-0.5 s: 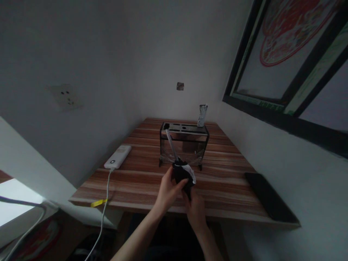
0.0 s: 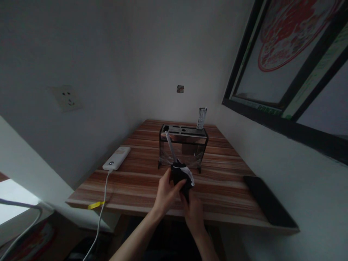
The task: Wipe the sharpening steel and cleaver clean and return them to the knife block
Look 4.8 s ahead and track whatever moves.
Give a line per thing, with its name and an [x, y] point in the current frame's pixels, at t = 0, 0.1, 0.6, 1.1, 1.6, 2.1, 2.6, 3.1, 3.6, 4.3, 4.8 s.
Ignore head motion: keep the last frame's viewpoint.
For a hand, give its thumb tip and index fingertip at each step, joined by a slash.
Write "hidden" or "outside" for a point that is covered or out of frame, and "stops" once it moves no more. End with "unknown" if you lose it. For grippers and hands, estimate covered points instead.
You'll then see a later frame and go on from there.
sharpening steel with black handle: [177, 167] [178, 166] [178, 167] [177, 166] [176, 166] [177, 167] [182, 167] [185, 166] [178, 169] [174, 170] [172, 168]
black and white cloth: [182, 175] [183, 174] [178, 162] [171, 143] [165, 134] [166, 134] [180, 157] [187, 176] [184, 181] [172, 164] [159, 142]
left hand: [186, 180]/[181, 170] [186, 178]/[182, 168] [182, 165]/[177, 157] [175, 146]/[170, 139] [168, 135]/[167, 133] [170, 134]/[168, 133] [183, 160]/[180, 155] [189, 182]/[187, 168] [185, 184]/[181, 172] [176, 166]/[172, 159] [163, 143]/[160, 137]
right hand: [182, 192]/[180, 187] [182, 192]/[180, 186] [182, 193]/[179, 188] [181, 193]/[178, 189] [181, 194]/[178, 190] [181, 195]/[179, 191] [182, 193]/[180, 190] [185, 193]/[182, 193] [183, 194]/[182, 194] [178, 191]/[176, 192] [176, 192]/[176, 193]

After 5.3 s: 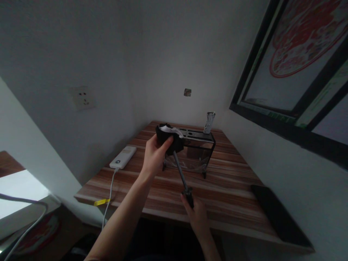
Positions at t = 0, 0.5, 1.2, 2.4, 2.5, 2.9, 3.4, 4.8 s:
sharpening steel with black handle: [181, 171] [190, 171] [188, 170] [184, 171] [184, 171] [184, 170] [183, 170] [186, 171]
black and white cloth: [170, 138] [189, 159] [193, 181] [186, 166] [183, 160] [178, 144] [174, 136] [191, 181]
left hand: [173, 138]/[172, 135] [192, 161]/[189, 157] [194, 185]/[190, 174] [189, 169]/[184, 162] [186, 163]/[182, 155] [182, 147]/[178, 140] [177, 136]/[176, 134] [193, 185]/[188, 175]

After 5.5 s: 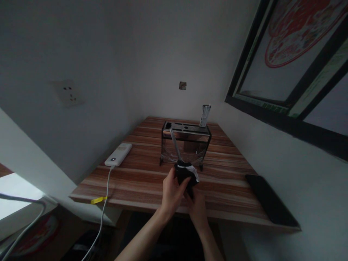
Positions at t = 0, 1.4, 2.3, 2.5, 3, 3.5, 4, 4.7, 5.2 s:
sharpening steel with black handle: [181, 165] [176, 166] [181, 165] [183, 164] [181, 162] [180, 164] [180, 165] [174, 166] [171, 166]
black and white cloth: [186, 174] [162, 135] [171, 138] [180, 149] [186, 165] [187, 174] [186, 176] [171, 156] [156, 137]
left hand: [188, 177]/[183, 170] [166, 136]/[163, 132] [175, 140]/[173, 136] [184, 150]/[181, 145] [190, 168]/[186, 162] [190, 179]/[184, 167] [189, 180]/[184, 169] [175, 159]/[170, 150] [160, 139]/[157, 134]

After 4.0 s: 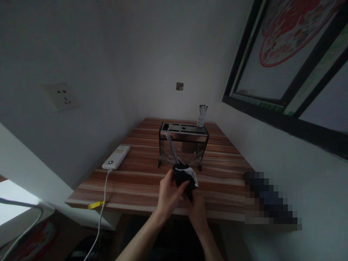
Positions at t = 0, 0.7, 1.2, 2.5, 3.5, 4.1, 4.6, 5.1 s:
sharpening steel with black handle: [178, 165] [173, 167] [170, 167] [183, 164] [180, 165] [177, 164] [175, 166] [174, 166]
black and white cloth: [185, 177] [168, 157] [153, 138] [185, 166] [185, 176] [182, 172] [170, 155] [161, 139]
left hand: [188, 181]/[183, 170] [173, 160]/[167, 151] [157, 140]/[154, 136] [188, 169]/[184, 162] [188, 180]/[182, 170] [185, 174]/[180, 167] [174, 157]/[169, 151] [163, 140]/[159, 135]
right hand: [183, 191]/[182, 191] [179, 191]/[177, 188] stops

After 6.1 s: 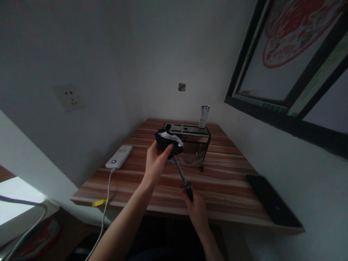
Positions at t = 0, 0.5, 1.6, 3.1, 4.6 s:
sharpening steel with black handle: [179, 167] [181, 165] [179, 166] [172, 169] [176, 167]
black and white cloth: [169, 143] [184, 166] [185, 175] [155, 141] [141, 151]
left hand: [172, 145]/[170, 140] [187, 170]/[183, 163] [187, 179]/[183, 169] [157, 142]/[154, 138] [139, 152]/[142, 149]

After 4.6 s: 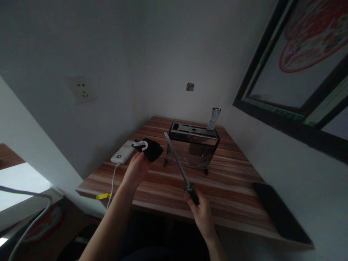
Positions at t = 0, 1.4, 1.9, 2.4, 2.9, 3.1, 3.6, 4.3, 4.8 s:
sharpening steel with black handle: [181, 167] [174, 166] [176, 166] [175, 168] [175, 167] [176, 168] [176, 168] [173, 167] [173, 168]
black and white cloth: [148, 149] [179, 176] [180, 174] [179, 174] [179, 174] [180, 175] [181, 175] [176, 172] [170, 161]
left hand: [146, 149]/[150, 146] [184, 183]/[180, 175] [184, 182]/[182, 171] [183, 182]/[180, 171] [182, 182]/[180, 169] [183, 184]/[180, 170] [183, 184]/[180, 172] [182, 178]/[177, 171] [177, 165]/[172, 159]
right hand: [186, 196]/[184, 190] [182, 194]/[179, 195] [183, 192]/[180, 189] [183, 194]/[182, 200] [181, 196]/[178, 194] [180, 196]/[177, 193] [180, 194]/[179, 192] stops

